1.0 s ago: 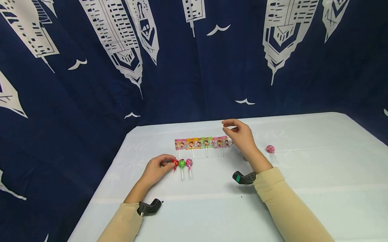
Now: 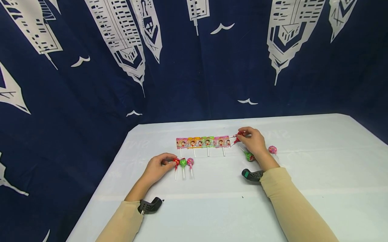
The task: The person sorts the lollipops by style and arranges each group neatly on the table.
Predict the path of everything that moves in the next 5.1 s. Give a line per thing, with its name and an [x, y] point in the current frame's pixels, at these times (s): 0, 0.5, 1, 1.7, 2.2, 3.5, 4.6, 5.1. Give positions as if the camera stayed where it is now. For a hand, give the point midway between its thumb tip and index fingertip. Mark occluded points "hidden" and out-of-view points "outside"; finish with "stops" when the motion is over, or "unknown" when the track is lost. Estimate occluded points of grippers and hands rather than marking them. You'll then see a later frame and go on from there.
red round lollipop: [238, 140] [238, 140] [237, 140] [238, 140] [239, 140] [235, 134] [212, 146] [203, 156]
right hand: [243, 133] [243, 135] [244, 136] [246, 135] [247, 133] [240, 129] [215, 142] [206, 152]

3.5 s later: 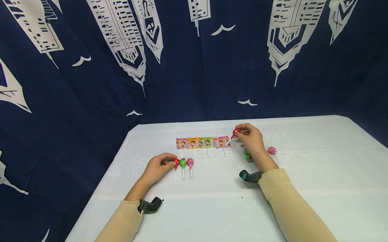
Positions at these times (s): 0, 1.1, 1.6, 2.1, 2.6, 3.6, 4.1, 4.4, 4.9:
red round lollipop: [235, 134] [212, 146] [203, 156] [199, 162] [198, 163] stops
right hand: [240, 130] [215, 143] [206, 152] [202, 158] stops

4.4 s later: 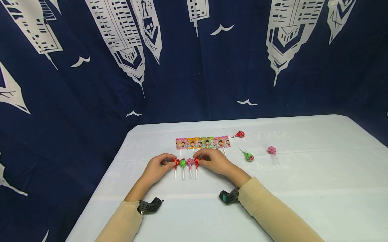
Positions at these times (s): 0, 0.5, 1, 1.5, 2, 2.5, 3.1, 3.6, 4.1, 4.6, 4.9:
right hand: [200, 160] [201, 159] [201, 157] [205, 148] [219, 140] [237, 138] [266, 136] [274, 144] [273, 148] stops

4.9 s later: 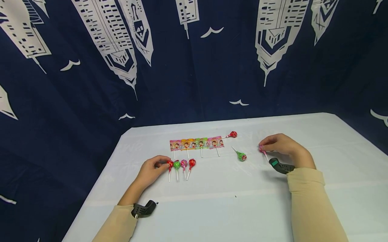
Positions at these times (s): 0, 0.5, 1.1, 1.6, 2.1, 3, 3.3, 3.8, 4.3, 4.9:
pink round lollipop: [263, 150] [261, 149] [255, 141] [247, 137] [239, 139] [224, 148] [219, 151] [213, 156] [205, 160] [199, 163]
right hand: [264, 147] [262, 146] [256, 137] [249, 133] [240, 136] [227, 146] [221, 149] [215, 153] [207, 157] [203, 160]

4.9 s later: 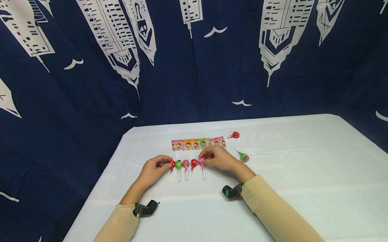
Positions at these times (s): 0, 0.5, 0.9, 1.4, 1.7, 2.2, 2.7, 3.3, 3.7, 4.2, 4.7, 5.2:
right hand: [205, 160] [204, 160] [204, 160] [205, 160] [204, 159] [205, 155] [208, 144] [219, 130] [230, 126] [238, 129] [240, 131] [240, 133]

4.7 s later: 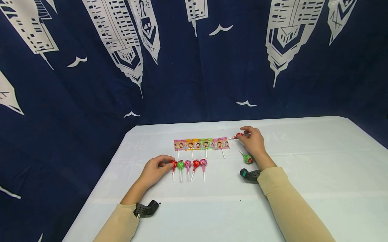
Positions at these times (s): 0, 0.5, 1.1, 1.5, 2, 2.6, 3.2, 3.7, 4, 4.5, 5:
red round lollipop: [238, 136] [238, 136] [238, 136] [238, 137] [238, 136] [240, 136] [242, 136] [241, 134] [240, 133] [233, 136] [226, 144]
right hand: [245, 132] [244, 134] [245, 135] [244, 135] [245, 136] [246, 135] [249, 134] [248, 132] [246, 131] [239, 134] [231, 141]

